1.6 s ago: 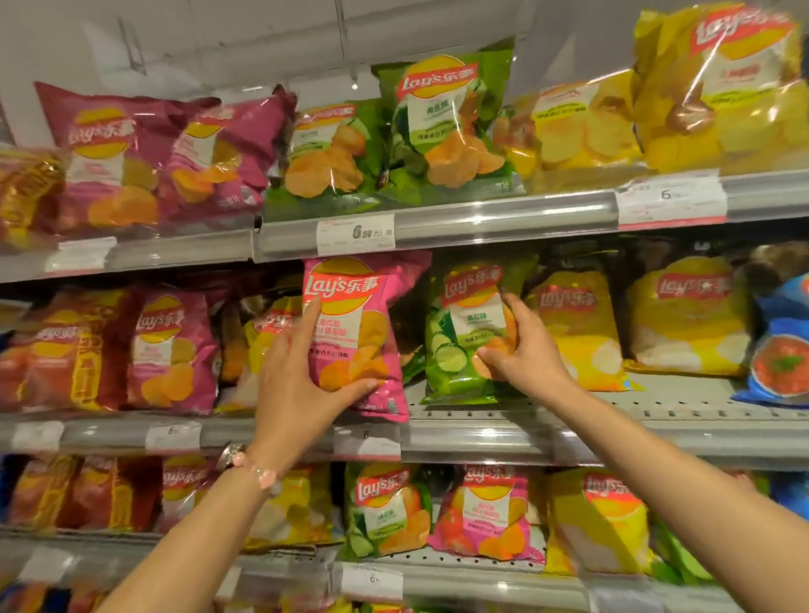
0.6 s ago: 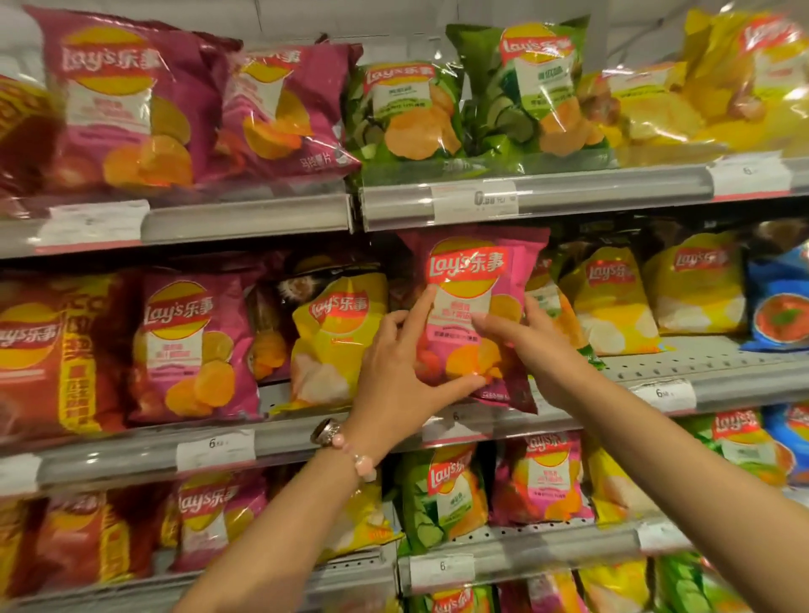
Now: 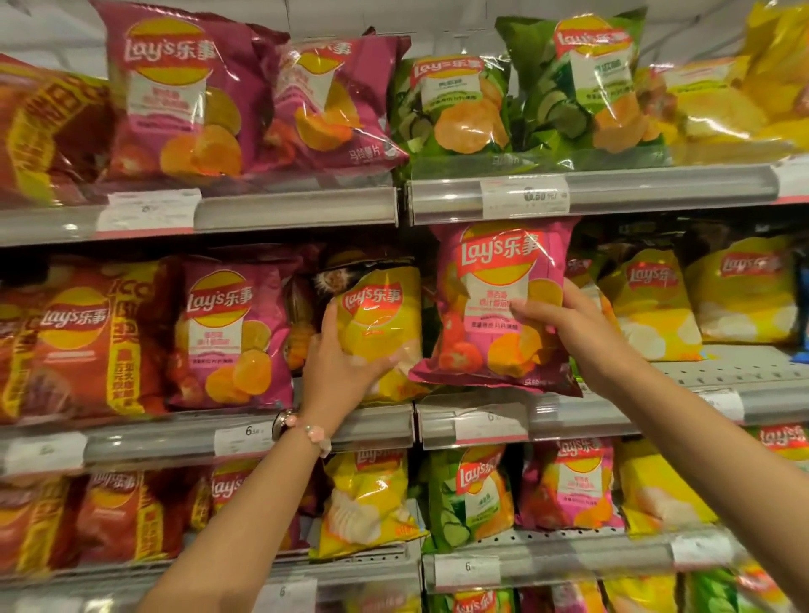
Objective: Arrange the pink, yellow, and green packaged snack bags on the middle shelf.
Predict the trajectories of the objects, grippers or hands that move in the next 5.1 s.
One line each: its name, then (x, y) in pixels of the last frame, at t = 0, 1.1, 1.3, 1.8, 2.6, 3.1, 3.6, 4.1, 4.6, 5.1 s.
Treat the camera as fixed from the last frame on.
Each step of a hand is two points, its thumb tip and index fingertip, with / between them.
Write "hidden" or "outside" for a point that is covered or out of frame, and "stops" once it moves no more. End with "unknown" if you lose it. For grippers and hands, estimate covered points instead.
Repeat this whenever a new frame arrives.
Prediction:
pink Lay's chip bag: (502, 303) (378, 311) (369, 316) (339, 324) stops
yellow Lay's bag with black top: (377, 326) (266, 329) (271, 330) (335, 315) (423, 337) (582, 316) (635, 307) (641, 305) (715, 296) (777, 299)
crumpled green Lay's chip bag: hidden (457, 312) (457, 312) (457, 312) (457, 312) (457, 312) (468, 310) (482, 316) (461, 323) (461, 323)
left hand: (405, 356)/(339, 296) (274, 368)/(215, 275) (278, 367)/(221, 276) (354, 349)/(288, 272) (461, 386)/(377, 305) (506, 315)/(468, 280) (493, 351)/(461, 318) (499, 372)/(478, 302) (649, 395)/(635, 300) (728, 398)/(659, 311)
right hand: (509, 304)/(510, 279) (372, 309)/(393, 292) (363, 322)/(384, 303) (405, 276)/(424, 265) (453, 359)/(453, 331) (586, 321)/(590, 305) (639, 311)/(647, 293) (647, 307)/(660, 295) (732, 286)/(732, 277) (793, 293)/(805, 286)

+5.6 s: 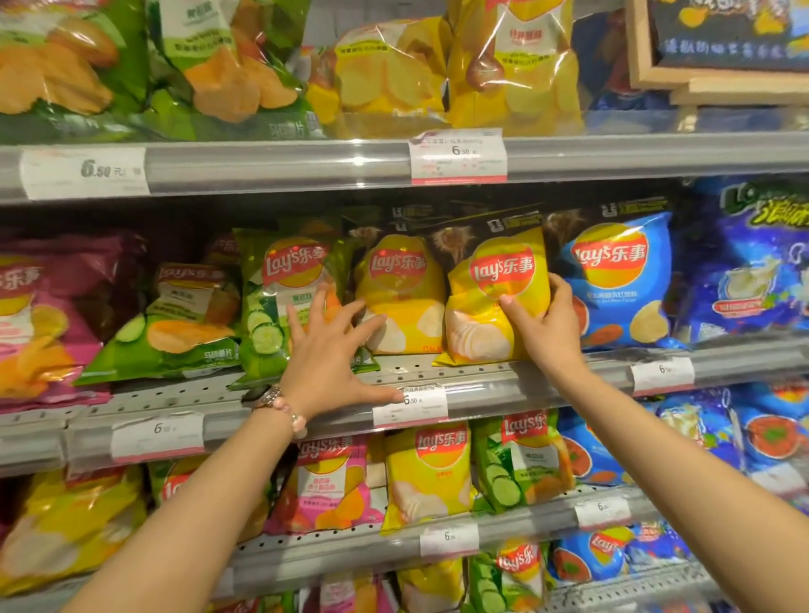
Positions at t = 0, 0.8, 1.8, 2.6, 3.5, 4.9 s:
green cucumber Lay's chip bag: (522, 458) (522, 458) (520, 452) (517, 463) (395, 487) (358, 472)
pink Lay's chip bag: (322, 484) (322, 484) (322, 484) (331, 470) (227, 539) (197, 526)
left hand: (406, 398)/(388, 312) (445, 520)/(435, 466) (426, 559)/(428, 453) (349, 482)/(292, 444) (256, 575)/(191, 489) (223, 559)/(160, 470)
right hand: (503, 294)/(542, 272) (522, 438)/(526, 415) (521, 471)/(542, 440) (512, 485)/(533, 462) (385, 515)/(424, 470) (223, 515)/(276, 472)

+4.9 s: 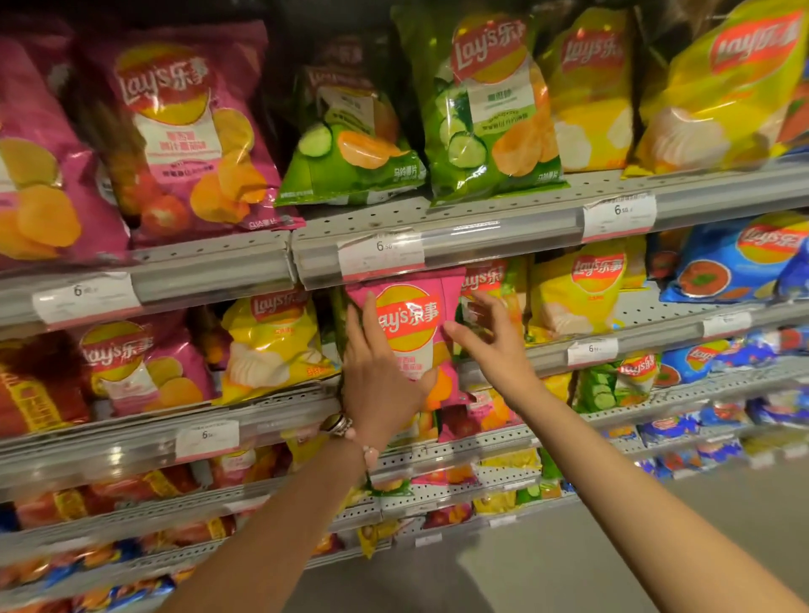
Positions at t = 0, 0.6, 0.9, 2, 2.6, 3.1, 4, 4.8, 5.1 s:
pink Lay's chip bag: (411, 339) (411, 342) (403, 346) (362, 369) (297, 360) (264, 338) hidden (268, 346) (268, 346)
yellow Lay's bag with black top: (274, 344) (274, 344) (278, 338) (182, 389) (166, 401) (140, 416) (279, 389) (514, 367) (644, 326)
left hand: (442, 362)/(366, 293) (337, 352)/(291, 320) (292, 346)/(220, 332) (170, 420)/(114, 386) (156, 441)/(99, 411) (131, 461)/(55, 411) (259, 440)/(205, 380) (524, 423)/(461, 337) (552, 373)/(518, 292)
right hand: (440, 326)/(464, 294) (408, 342)/(431, 308) (397, 344)/(424, 305) (347, 378)/(389, 335) (279, 361)/(334, 317) (248, 338)/(286, 307) (268, 425)/(297, 349) (535, 393)/(573, 335) (673, 350)/(717, 306)

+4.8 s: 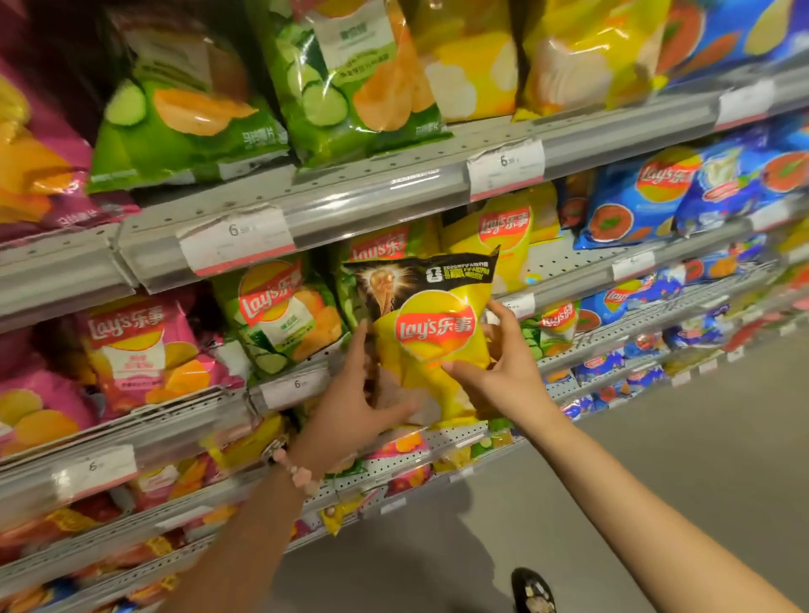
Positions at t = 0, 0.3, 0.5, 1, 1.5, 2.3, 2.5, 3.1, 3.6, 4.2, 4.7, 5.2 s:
yellow Lay's bag with black top: (430, 339) (552, 279) (579, 240) (546, 226) (539, 229) (545, 228) (545, 228) (545, 228) (545, 228) (545, 228) (545, 228) hidden
green cucumber Lay's chip bag: (550, 331) (550, 331) (550, 331) (550, 331) (550, 331) (550, 331) (550, 331) (535, 331) (533, 350) (513, 369) (495, 370) (441, 365)
pink Lay's chip bag: (418, 381) (418, 381) (418, 381) (418, 381) (418, 381) (418, 381) (418, 381) (418, 381) (418, 381) (413, 374) (414, 407) (401, 438)
left hand: (427, 402)/(363, 317) (464, 340)/(419, 261) (473, 339)/(425, 250) (456, 343)/(407, 263) (460, 329)/(414, 252) (485, 400)/(495, 360) (495, 414)/(488, 367) (499, 398)/(490, 371) (449, 394)/(407, 380) (436, 386)/(380, 367) (437, 446)/(381, 408) (420, 495)/(362, 450)
right hand: (443, 366)/(478, 300) (576, 301)/(615, 252) (606, 251)/(651, 204) (582, 224)/(595, 184) (572, 226)/(587, 207) (562, 340)/(580, 319) (541, 353)/(570, 310) (535, 354)/(546, 320) (530, 389)/(540, 351) (505, 418)/(523, 381) (485, 413)/(500, 374) (435, 394)/(448, 363)

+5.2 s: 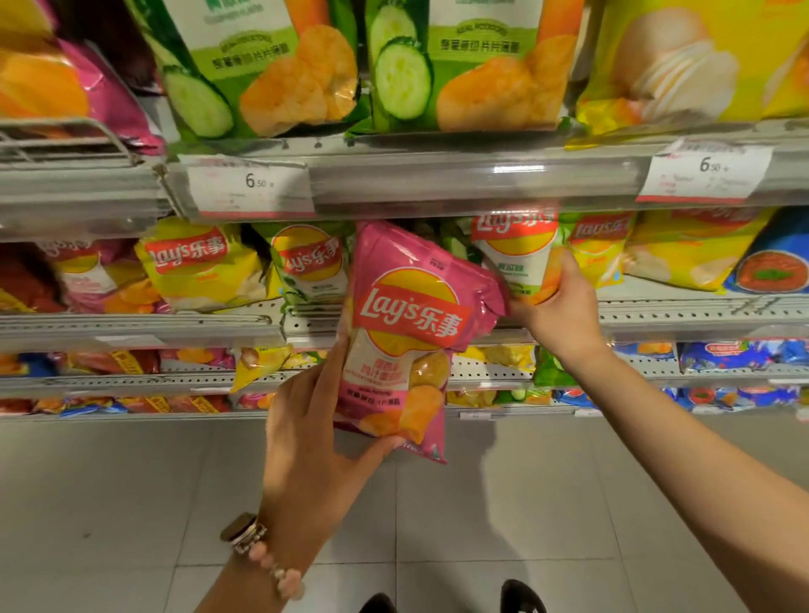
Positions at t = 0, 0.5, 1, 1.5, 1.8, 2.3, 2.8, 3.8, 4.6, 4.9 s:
green cucumber Lay's chip bag: (512, 255) (459, 259) stops
pink Lay's chip bag: (407, 339) (312, 321) (294, 311) (307, 316) (305, 314) (344, 314) (282, 323) (246, 252) (219, 257) (219, 257)
yellow Lay's bag with black top: (202, 263) (202, 263) (202, 263) (202, 263) (217, 263) (194, 260) (88, 326) (10, 373) (303, 358) (461, 359)
left hand: (406, 435)/(339, 334) (345, 409)/(252, 330) (320, 401)/(236, 328) (198, 306)/(139, 276) (220, 286)/(189, 264) (181, 257)/(166, 257) (84, 350)/(70, 340) (28, 408)/(5, 397) (288, 412)/(278, 368) (438, 417)/(423, 371)
right hand: (485, 298)/(525, 258) (443, 291)/(488, 255) (290, 389)/(344, 301) (291, 380)/(316, 327) (271, 369)/(318, 323) (307, 387)/(337, 336) (252, 387)/(281, 342) (208, 291)/(235, 267) (295, 394)/(320, 344) (460, 396)/(476, 357)

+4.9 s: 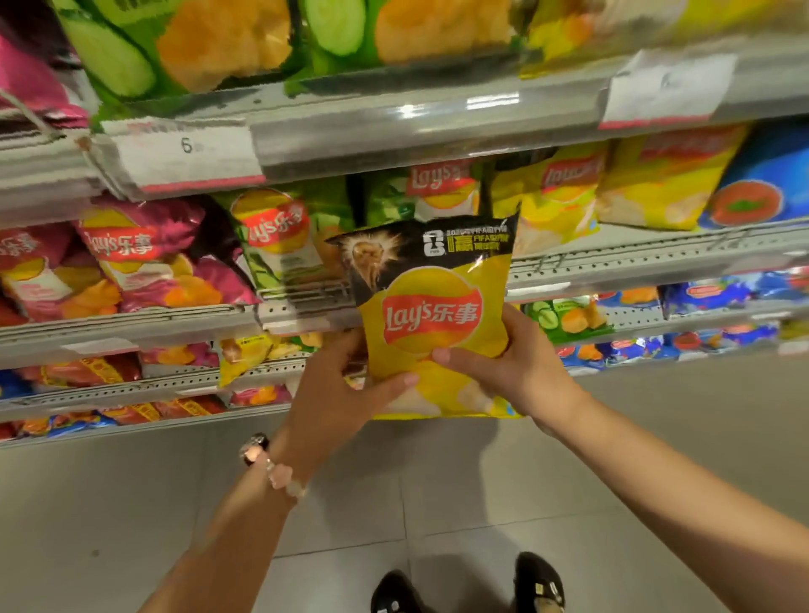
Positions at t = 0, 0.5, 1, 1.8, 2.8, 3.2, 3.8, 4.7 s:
yellow Lay's bag with black top: (436, 319) (670, 244) (671, 161) (673, 181) (663, 171) (665, 157) stops
left hand: (417, 379)/(400, 337) (533, 324)/(534, 245) (524, 308)/(536, 235) (537, 294)/(565, 220) (533, 298)/(557, 215) (507, 295)/(532, 257) (506, 364)/(516, 321) (432, 327)/(385, 312)
right hand: (440, 357)/(452, 315) (673, 274)/(693, 245) (693, 180)/(694, 168) (638, 247)/(762, 160) (593, 244)/(658, 167) (612, 239)/(648, 190) (574, 322)/(578, 302) (566, 320)/(598, 288)

